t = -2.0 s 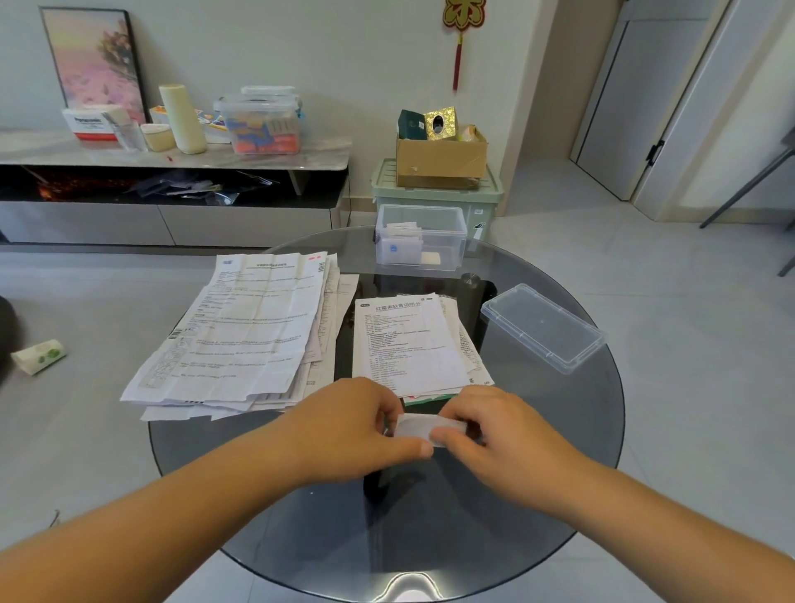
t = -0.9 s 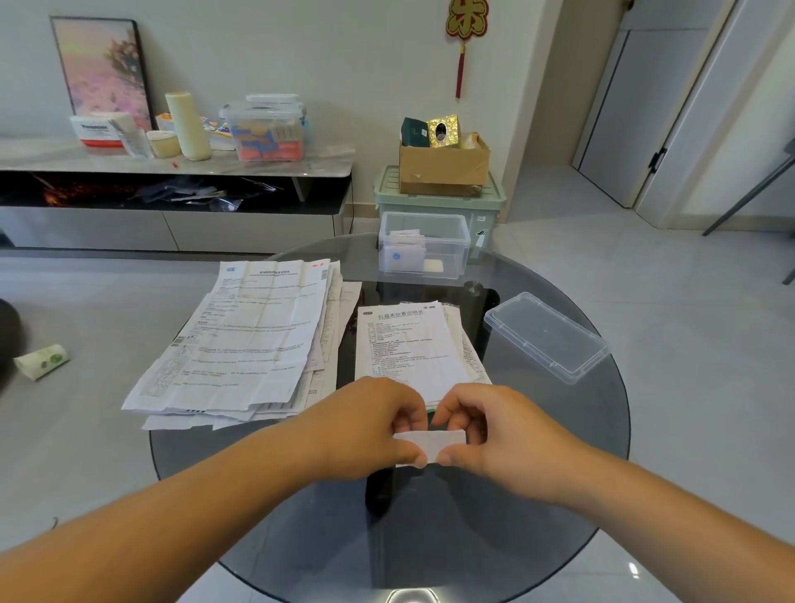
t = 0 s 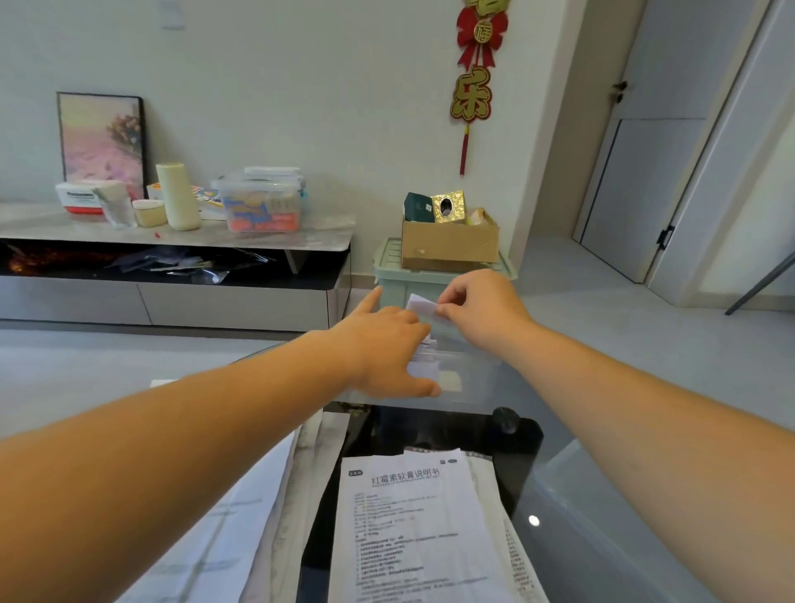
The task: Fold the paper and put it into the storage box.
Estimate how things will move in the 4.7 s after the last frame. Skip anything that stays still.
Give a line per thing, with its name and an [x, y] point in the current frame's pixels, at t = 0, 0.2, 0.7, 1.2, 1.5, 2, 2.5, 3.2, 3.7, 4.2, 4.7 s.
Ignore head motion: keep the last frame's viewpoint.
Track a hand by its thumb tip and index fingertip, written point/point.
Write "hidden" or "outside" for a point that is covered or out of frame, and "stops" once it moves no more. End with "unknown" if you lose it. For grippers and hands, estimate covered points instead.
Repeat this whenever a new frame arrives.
small folded white paper: [424, 307] [423, 311] [424, 319] [432, 331] hidden hidden hidden hidden hidden hidden hidden
white leaflet with black title: [416, 535] [416, 535] [416, 535] [416, 535] [416, 535] [416, 535] outside outside outside outside [441, 595]
left hand: [443, 381]/[427, 335] [439, 388]/[429, 337] [436, 390]/[424, 345] [434, 389]/[432, 333] [434, 388]/[436, 329] [435, 449]/[430, 413] outside outside outside outside outside/[419, 569]
right hand: [434, 308]/[435, 315] [436, 311]/[434, 318] [434, 317]/[438, 317] [447, 315]/[428, 310] [444, 324]/[426, 318] [469, 417]/[459, 411] outside outside outside outside outside/[486, 558]

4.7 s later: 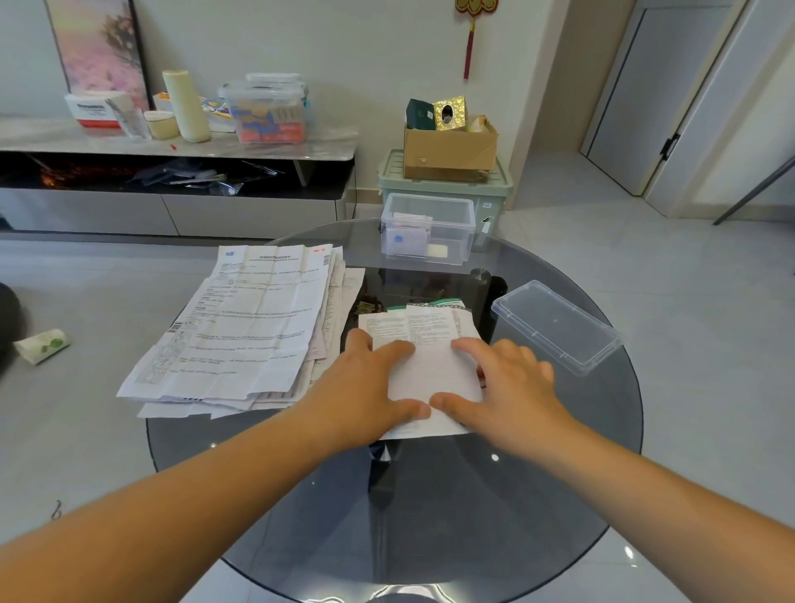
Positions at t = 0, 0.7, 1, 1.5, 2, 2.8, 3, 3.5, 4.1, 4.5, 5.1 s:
white leaflet with black title: [429, 377] [431, 387] [435, 404] [468, 399] [448, 396] [443, 405] [444, 406] [453, 417] [462, 418] stops
left hand: [431, 404]/[413, 336] [446, 419]/[411, 352] [437, 382]/[422, 356] [472, 397]/[441, 422] [446, 424]/[410, 409] [460, 446]/[449, 364] [469, 436]/[448, 377] [451, 398]/[460, 391] [473, 434]/[440, 437] [473, 425]/[438, 431] [479, 427]/[439, 412]
right hand: [430, 384]/[453, 330] [450, 416]/[441, 388] [444, 454]/[440, 388] [465, 413]/[465, 420] [444, 429]/[460, 372] [464, 446]/[453, 408] [461, 451]/[453, 406] [457, 484]/[457, 406] [473, 438]/[486, 426] [479, 428]/[502, 411] [500, 447]/[509, 408]

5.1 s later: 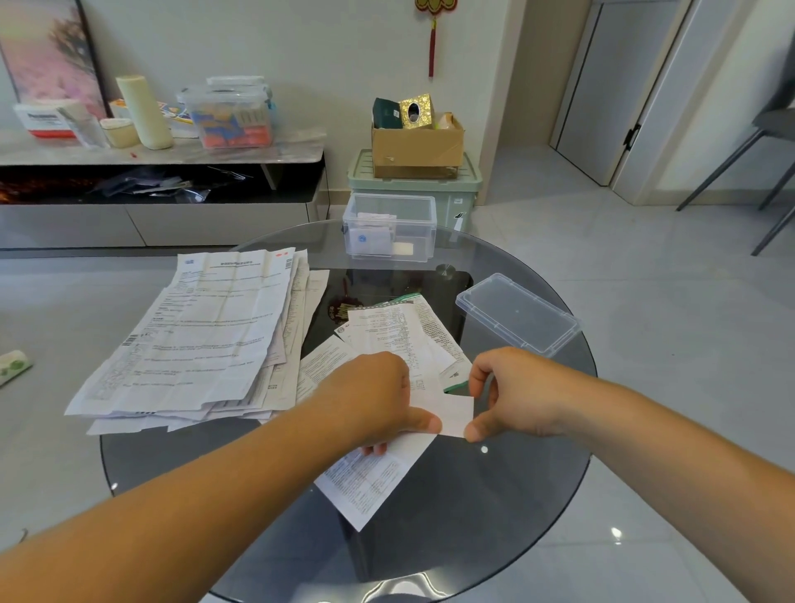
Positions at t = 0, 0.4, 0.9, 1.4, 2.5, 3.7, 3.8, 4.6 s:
white leaflet with black title: [443, 414] [442, 413] [438, 390] [398, 198] [381, 202] [388, 213] [388, 212] hidden
left hand: [441, 420]/[402, 408] [445, 418]/[415, 383] [441, 395]/[423, 389] [389, 229]/[373, 192] [385, 252]/[385, 222] [385, 251]/[387, 217] [385, 251]/[386, 217] [384, 229]/[382, 193]
right hand: [461, 438]/[469, 399] [442, 421]/[459, 400] [440, 389]/[445, 390] [409, 192]/[409, 194] [389, 197]/[390, 201] [391, 205]/[385, 210] [392, 204]/[385, 207] [407, 191]/[397, 200]

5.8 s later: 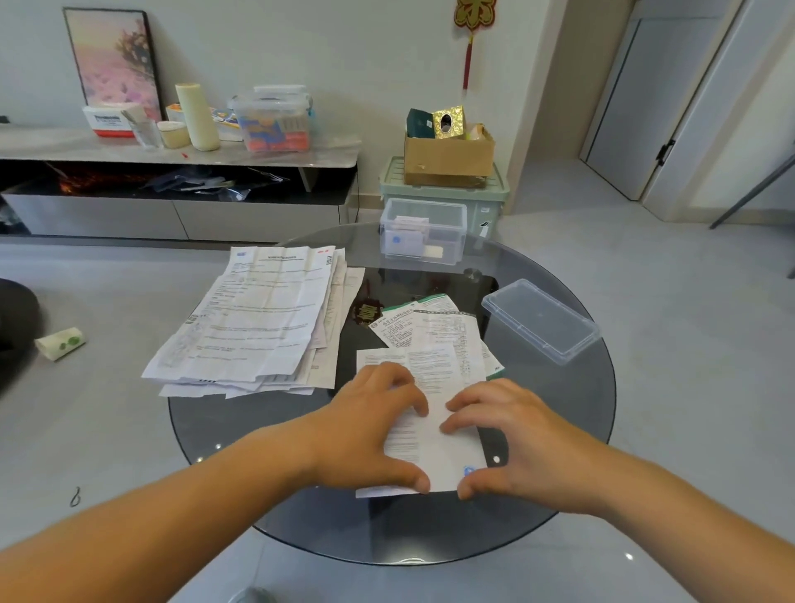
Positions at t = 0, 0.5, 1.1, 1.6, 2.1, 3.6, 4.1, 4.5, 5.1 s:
white leaflet with blue logo: [420, 420] [422, 418] [422, 397] [425, 381] [414, 378] [433, 400] [433, 395] [434, 394] [438, 409]
left hand: [433, 483]/[435, 410] [426, 446]/[409, 417] [403, 450]/[432, 369] [407, 362]/[402, 345] [406, 380]/[407, 316] [426, 426]/[395, 425] [428, 402]/[394, 377] [432, 407]/[413, 339] [433, 380]/[424, 365]
right hand: [448, 491]/[434, 423] [441, 461]/[437, 422] [445, 380]/[455, 408] [430, 411]/[439, 353] [426, 399]/[418, 388] [439, 410]/[436, 406] [433, 397]/[449, 353] [447, 406]/[450, 353] [428, 436]/[430, 381]

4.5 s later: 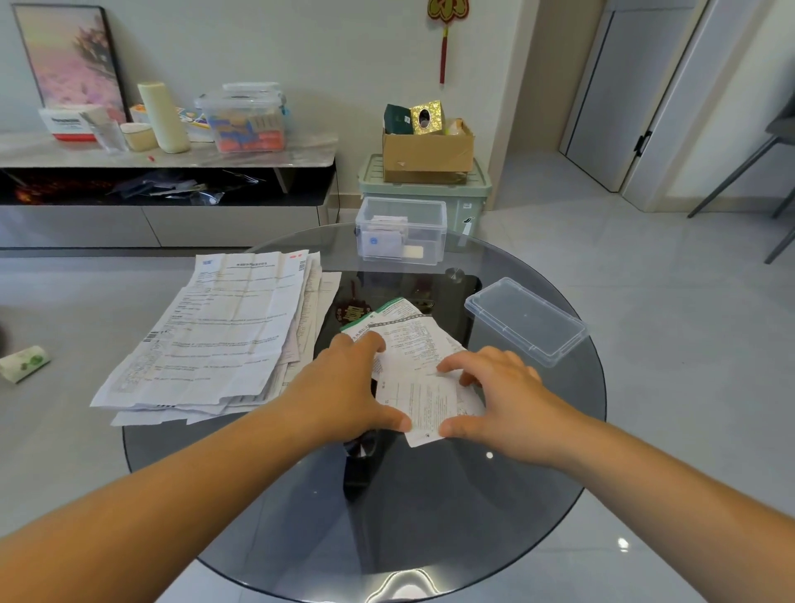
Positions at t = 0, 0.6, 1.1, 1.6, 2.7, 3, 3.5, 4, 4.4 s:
white leaflet with blue logo: [420, 400] [426, 416] [425, 414] [423, 400] [416, 344] [403, 226] [394, 198] [395, 200] [396, 207]
left hand: [414, 421]/[392, 347] [414, 392]/[404, 376] [419, 427]/[406, 430] [424, 420]/[405, 381] [424, 348]/[411, 345] [404, 239]/[392, 218] [396, 252]/[392, 230] [397, 257]/[396, 229] [397, 255]/[398, 227]
right hand: [430, 420]/[432, 361] [409, 455]/[411, 393] [432, 410]/[431, 414] [421, 413]/[424, 368] [422, 336]/[420, 345] [416, 225]/[416, 227] [403, 195]/[404, 200] [403, 193]/[405, 200] [402, 206]/[400, 208]

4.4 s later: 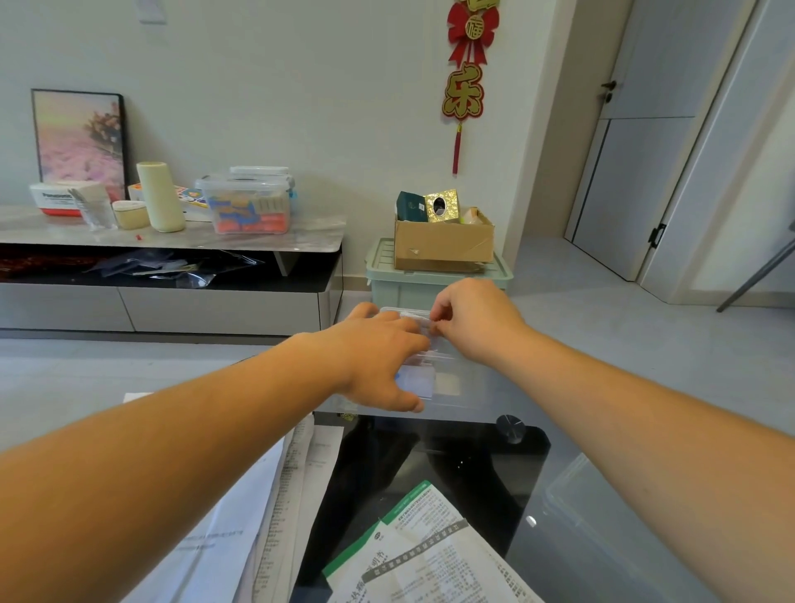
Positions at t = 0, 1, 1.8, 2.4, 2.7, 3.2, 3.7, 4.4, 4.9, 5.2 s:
narrow leaflet with dark header stripe: [435, 573] [435, 573] outside outside outside outside outside outside outside outside
left hand: [427, 400]/[426, 350] [428, 384]/[431, 308] outside outside outside outside outside/[434, 591] outside outside outside
right hand: [432, 322]/[429, 325] [455, 312]/[441, 313] outside outside outside outside outside outside outside outside

